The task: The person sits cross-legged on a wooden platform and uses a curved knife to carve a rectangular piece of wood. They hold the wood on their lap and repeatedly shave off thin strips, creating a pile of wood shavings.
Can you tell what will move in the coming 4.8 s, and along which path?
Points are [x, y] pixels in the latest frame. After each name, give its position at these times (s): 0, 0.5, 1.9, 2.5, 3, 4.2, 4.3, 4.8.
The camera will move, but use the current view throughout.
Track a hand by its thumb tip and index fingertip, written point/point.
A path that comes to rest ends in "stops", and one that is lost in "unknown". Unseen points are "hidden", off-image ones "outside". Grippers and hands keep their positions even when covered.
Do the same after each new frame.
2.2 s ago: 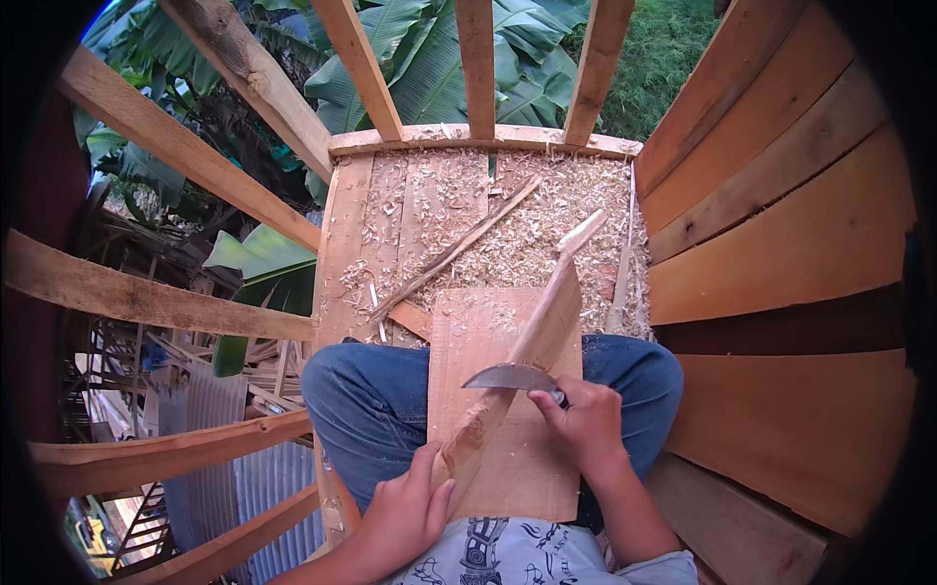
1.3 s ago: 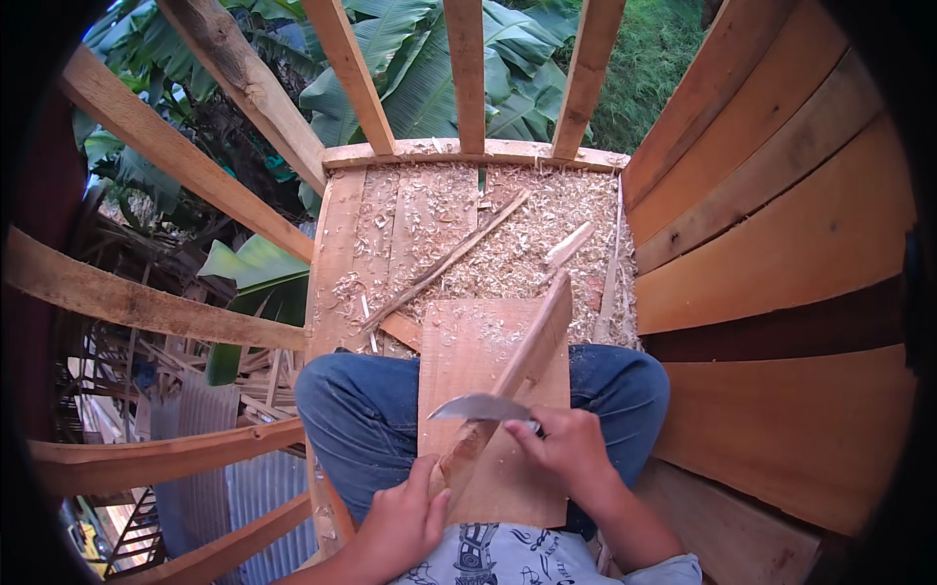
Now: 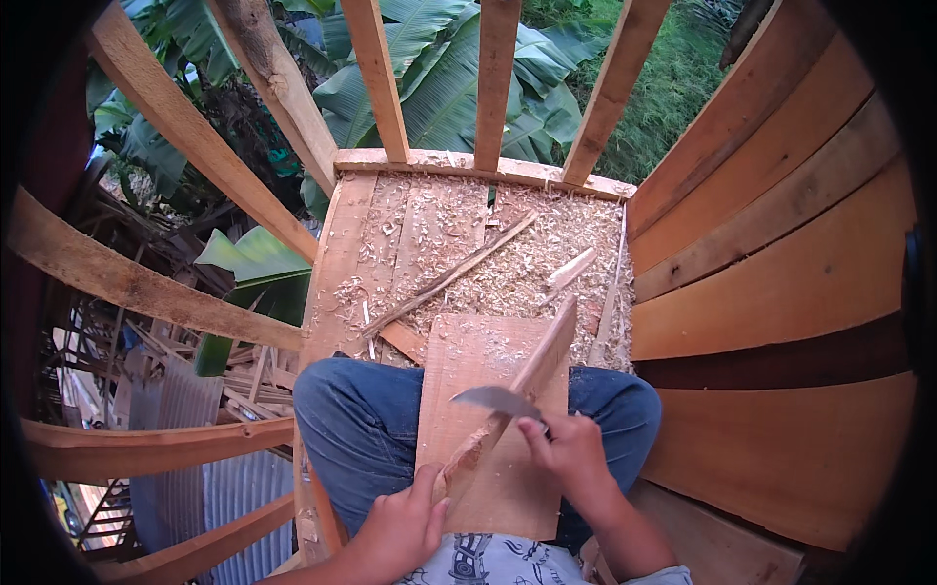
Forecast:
curved carving knife: [507, 402] [495, 415] [509, 404] [472, 432] [520, 381] [527, 372] [512, 386] [497, 416]
right hand: [516, 422]/[534, 430] [509, 435]/[538, 444] [514, 422]/[538, 429] [479, 451]/[506, 453] [521, 394]/[534, 398] [527, 393]/[538, 402] [515, 408]/[528, 415] [507, 432]/[526, 439]

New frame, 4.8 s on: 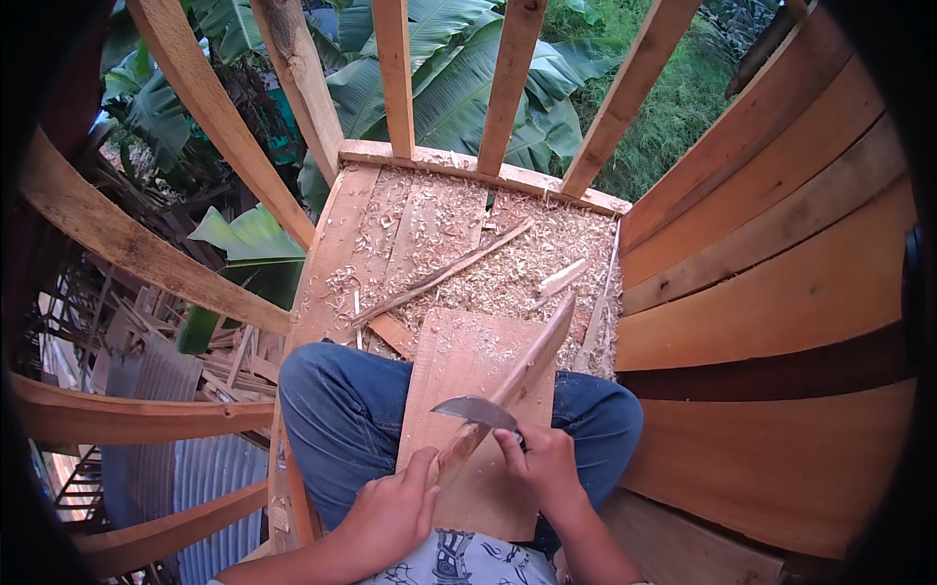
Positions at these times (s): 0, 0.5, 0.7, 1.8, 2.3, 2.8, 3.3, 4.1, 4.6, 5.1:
curved carving knife: [485, 412] [566, 355] [491, 422] [475, 426] [570, 335] [554, 339] [573, 312] [568, 291] [554, 297] [563, 300]
long carved wooden piece with rectangular head: [498, 401] [506, 398] [511, 402] [507, 400] [503, 390] [505, 390] [507, 403] [495, 402] [487, 411] [487, 417]
left hand: [438, 494]/[430, 454] [444, 499]/[437, 459] [448, 500]/[444, 460] [439, 495]/[428, 453] [436, 491]/[430, 453] [439, 489]/[435, 450] [438, 499]/[439, 463] [422, 506]/[418, 469] [414, 519]/[411, 482] [418, 525]/[413, 487]
right hand: [494, 429]/[511, 438] [569, 378]/[579, 397] [513, 432]/[529, 441] [491, 438]/[509, 438] [571, 356]/[565, 378] [553, 363]/[557, 378] [579, 338]/[571, 367] [555, 308]/[548, 325] [543, 328]/[538, 339] [548, 328]/[546, 344]

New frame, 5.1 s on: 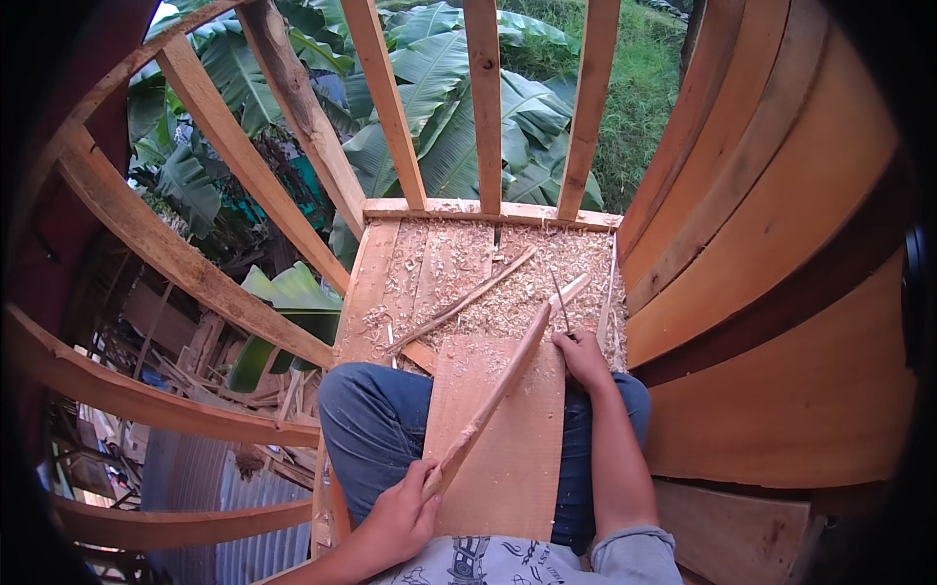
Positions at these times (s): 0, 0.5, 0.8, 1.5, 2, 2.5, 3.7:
curved carving knife: [562, 307] [594, 295] [616, 357] [550, 381] [543, 388] [598, 320] [548, 350]
long carved wooden piece with rectangular head: [492, 399] [508, 405] [509, 403] [510, 393] [507, 400] [513, 392] [496, 390]
left hand: [438, 499]/[433, 464] [461, 513]/[460, 460] [459, 512]/[467, 450] [457, 506]/[467, 444] [458, 506]/[466, 444] [455, 505]/[463, 448] [431, 499]/[446, 441]
right hand: [553, 334]/[554, 349] [576, 322]/[573, 333] [589, 365]/[586, 382] [544, 386]/[578, 405] [530, 394]/[569, 406] [588, 331]/[600, 363] [538, 358]/[557, 379]

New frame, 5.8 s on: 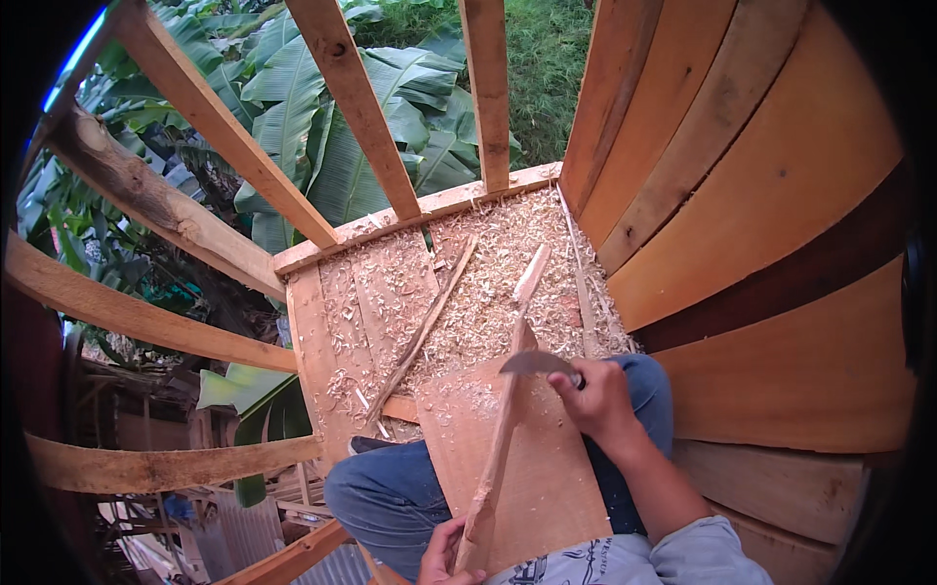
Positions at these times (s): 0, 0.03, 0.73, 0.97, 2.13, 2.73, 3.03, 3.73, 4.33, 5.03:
curved carving knife: [545, 363] [527, 396] [518, 440] [513, 424] [574, 306] [561, 338] [561, 380] [500, 429] [507, 401] [488, 427]
long carved wooden piece with rectangular head: [502, 433] [501, 436] [504, 430] [497, 431] [516, 437] [516, 435] [517, 431] [502, 426] [492, 436] [479, 444]
left hand: [487, 576]/[472, 516] [486, 576]/[472, 515] [482, 573]/[467, 514] [478, 570]/[464, 514] [492, 575]/[481, 518] [488, 572]/[478, 515] [488, 572]/[479, 514] [476, 570]/[465, 513] [479, 571]/[463, 517] [474, 565]/[453, 510]
right hand: [543, 375]/[571, 386] [531, 400]/[564, 403] [515, 450]/[553, 441] [515, 432]/[558, 417] [584, 338]/[591, 343] [579, 347]/[586, 355] [574, 389]/[582, 393] [528, 420]/[534, 418] [536, 399]/[542, 398] [512, 432]/[521, 426]

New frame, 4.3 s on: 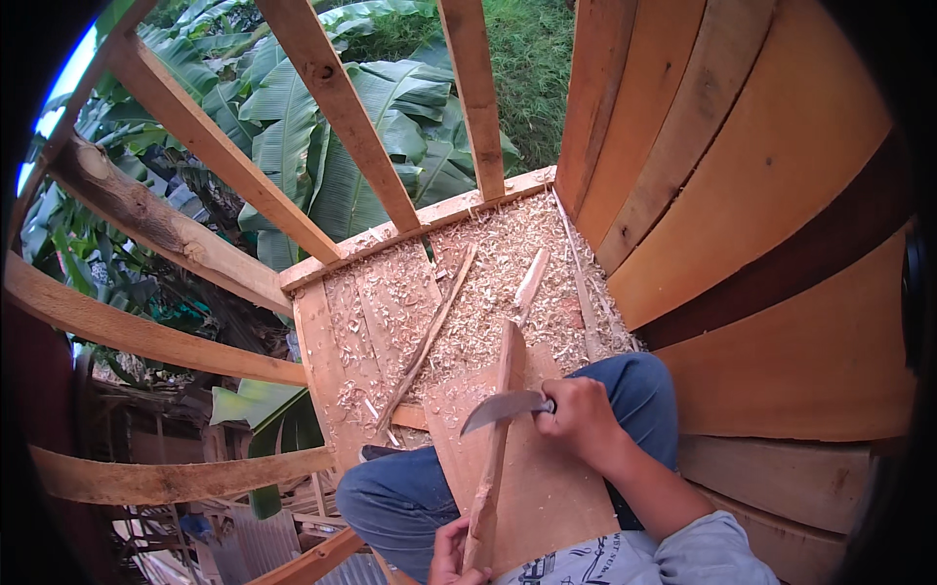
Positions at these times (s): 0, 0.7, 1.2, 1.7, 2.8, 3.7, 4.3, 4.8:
curved carving knife: [511, 404] [493, 430] [526, 430] [612, 427] [550, 471] [562, 459] [560, 457] [623, 364]
long carved wooden piece with rectangular head: [496, 439] [484, 447] [497, 428] [504, 458] [525, 460] stops
left hand: [488, 571]/[471, 519] [482, 566]/[461, 512] [495, 542]/[475, 504] [504, 571]/[489, 516] [529, 563]/[511, 519] stops
right hand: [539, 400]/[545, 399] [516, 434]/[525, 428] [523, 446]/[542, 440] [615, 416]/[616, 435] [569, 477]/[602, 467] [572, 468]/[614, 454] [566, 469]/[609, 456] [613, 397]/[649, 403]

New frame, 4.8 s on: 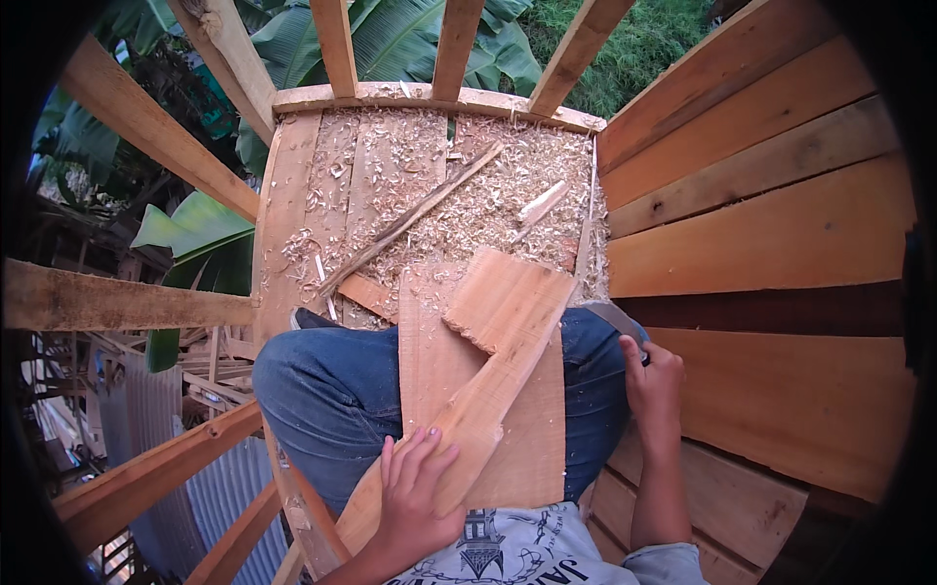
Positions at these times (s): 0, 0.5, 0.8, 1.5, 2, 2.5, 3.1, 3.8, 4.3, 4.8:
curved carving knife: [621, 322] [552, 362] [553, 357] [539, 387] [548, 351] [608, 299] [569, 304] [524, 342] [594, 294] [565, 306]
right hand: [602, 349]/[627, 371] [555, 378]/[596, 387] [556, 373]/[598, 377] [552, 398]/[588, 403] [550, 361]/[595, 369] [602, 318]/[623, 338] [568, 315]/[606, 326] [536, 363]/[563, 366] [592, 320]/[600, 340] [572, 330]/[596, 348]

